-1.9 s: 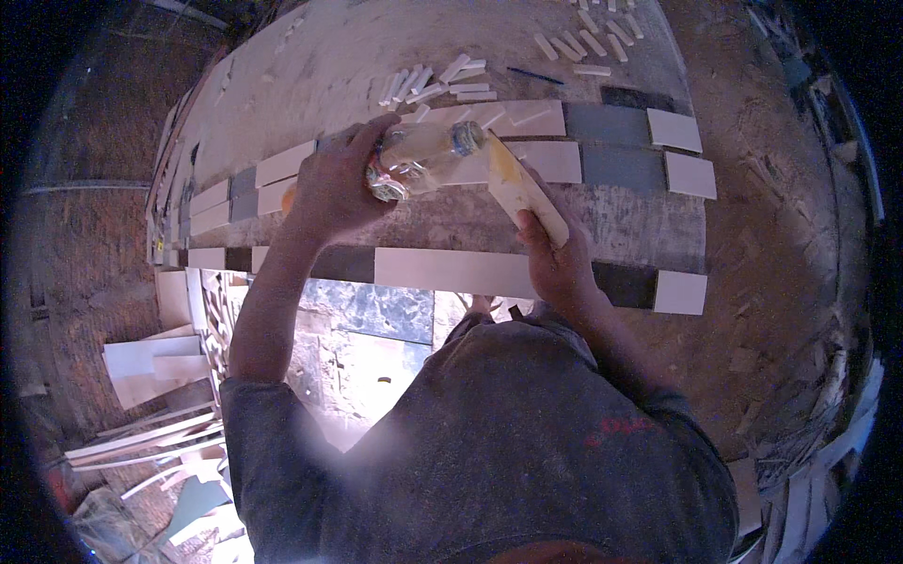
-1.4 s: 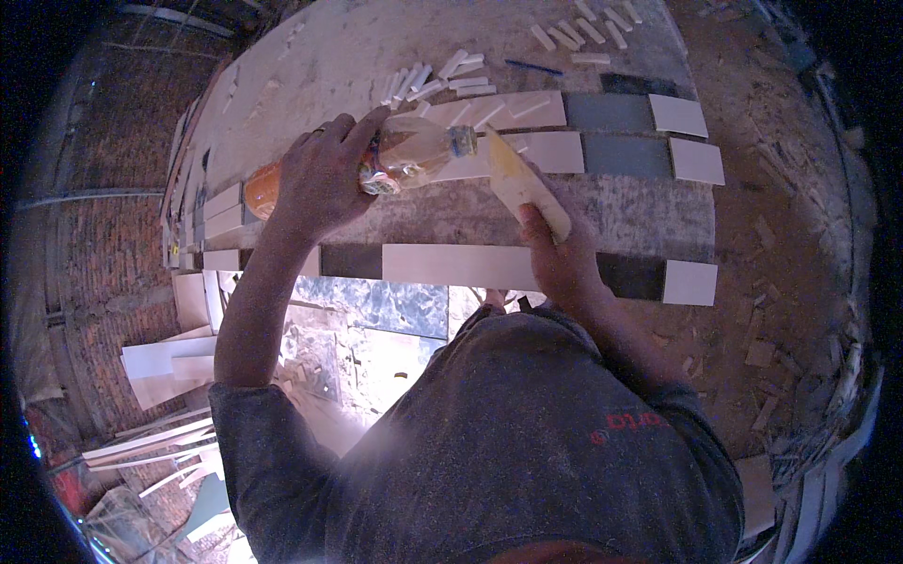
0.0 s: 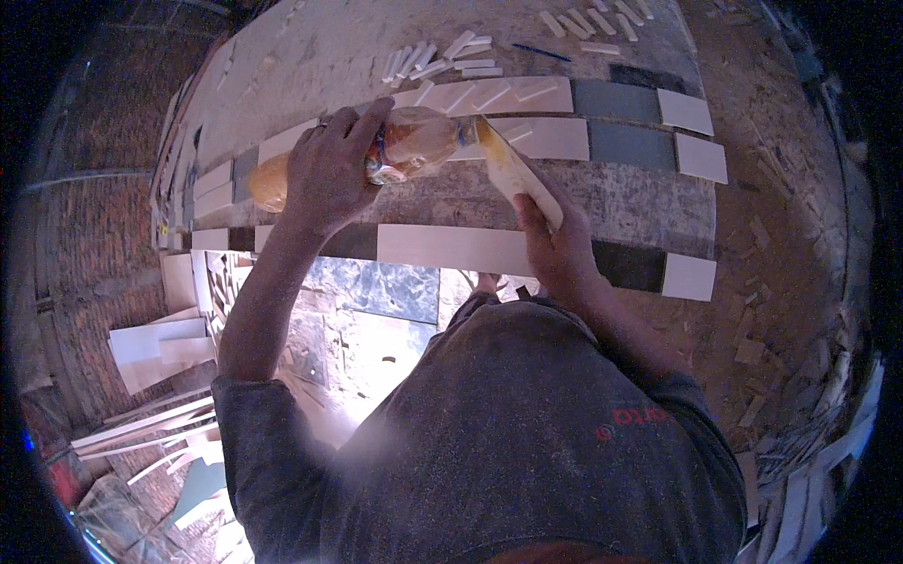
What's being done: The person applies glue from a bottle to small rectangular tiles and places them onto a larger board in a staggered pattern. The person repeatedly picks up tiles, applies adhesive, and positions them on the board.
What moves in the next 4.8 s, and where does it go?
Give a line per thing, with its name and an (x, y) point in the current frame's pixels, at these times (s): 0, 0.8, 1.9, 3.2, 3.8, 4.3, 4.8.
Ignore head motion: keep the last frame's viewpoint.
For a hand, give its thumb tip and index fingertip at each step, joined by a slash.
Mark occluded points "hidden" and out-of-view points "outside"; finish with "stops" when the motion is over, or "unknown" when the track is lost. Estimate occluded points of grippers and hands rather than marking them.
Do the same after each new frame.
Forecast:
plastic glue bottle: (374, 154) (322, 188) (330, 185) stops
flat square glue spreader: (518, 176) (610, 149) (624, 143) (667, 152) (553, 110) (546, 115) (552, 130)
small white rectangular tile: (481, 72) (481, 72) (481, 72) (496, 34) (494, 85) (488, 89) (479, 87)
left hand: (379, 165)/(386, 100) (350, 181)/(309, 180) (430, 235)/(423, 235) (495, 46)/(491, 36) (486, 107)/(488, 95) (483, 107)/(485, 89) (479, 102)/(477, 80)
right hand: (520, 202)/(513, 164) (632, 166)/(619, 149) (647, 146)/(631, 137) (678, 161)/(677, 149) (566, 128)/(561, 112) (557, 132)/(552, 113) (567, 145)/(563, 123)

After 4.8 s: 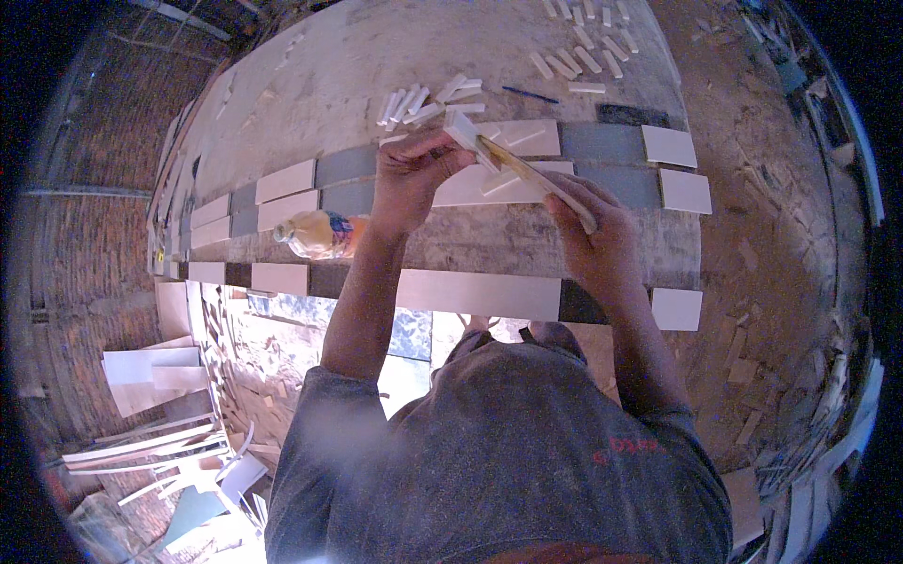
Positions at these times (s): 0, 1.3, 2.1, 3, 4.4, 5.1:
flat square glue spreader: (539, 183) (572, 198) (556, 186) (582, 213) (693, 221) (666, 204)
small white rectangular tile: (470, 142) (483, 189) (475, 210) (466, 180) (549, 178) (549, 178)
small white rectangular tile: (464, 109) (464, 109) (464, 109) (464, 109) (464, 109) (508, 108)
left hand: (470, 155)/(468, 133) (464, 177)/(491, 186) (460, 194)/(490, 201) (450, 178)/(470, 167) (456, 119)/(455, 109) (504, 114)/(500, 101)
right hand: (552, 197)/(549, 175) (599, 217)/(571, 185) (593, 207)/(558, 180) (601, 235)/(575, 205) (696, 242)/(695, 221) (660, 225)/(660, 213)

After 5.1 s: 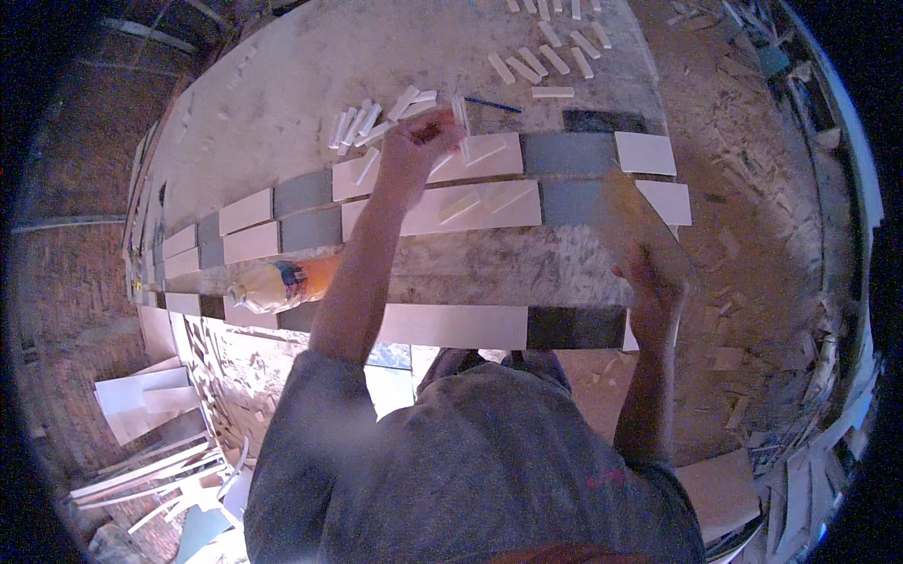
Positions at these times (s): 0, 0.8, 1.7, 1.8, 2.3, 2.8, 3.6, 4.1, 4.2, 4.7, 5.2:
flat square glue spreader: (639, 231) (522, 243) (509, 253) (516, 263) (629, 230) (556, 269) (546, 285) (526, 287) (557, 279) (640, 277) (648, 244)
small white rectangular tile: (461, 127) (449, 197) (430, 186) (429, 188) (432, 206) (465, 268) (463, 253) (465, 241) (436, 220) (414, 184) (431, 199)
left hand: (457, 137)/(453, 121) (446, 216)/(441, 198) (427, 208)/(429, 182) (425, 206)/(427, 182) (406, 206)/(424, 190) (446, 255)/(476, 252) (443, 245)/(468, 235) (438, 233)/(460, 222) (413, 216)/(430, 201) (414, 191)/(400, 181) (422, 212)/(407, 198)
right hand: (632, 256)/(632, 241) (532, 271)/(525, 239) (533, 279)/(524, 254) (540, 284)/(528, 259) (614, 263)/(618, 233) (593, 289)/(557, 272) (583, 301)/(544, 283) (573, 305)/(532, 286) (598, 291)/(565, 270) (650, 287)/(647, 267) (655, 265)/(654, 245)

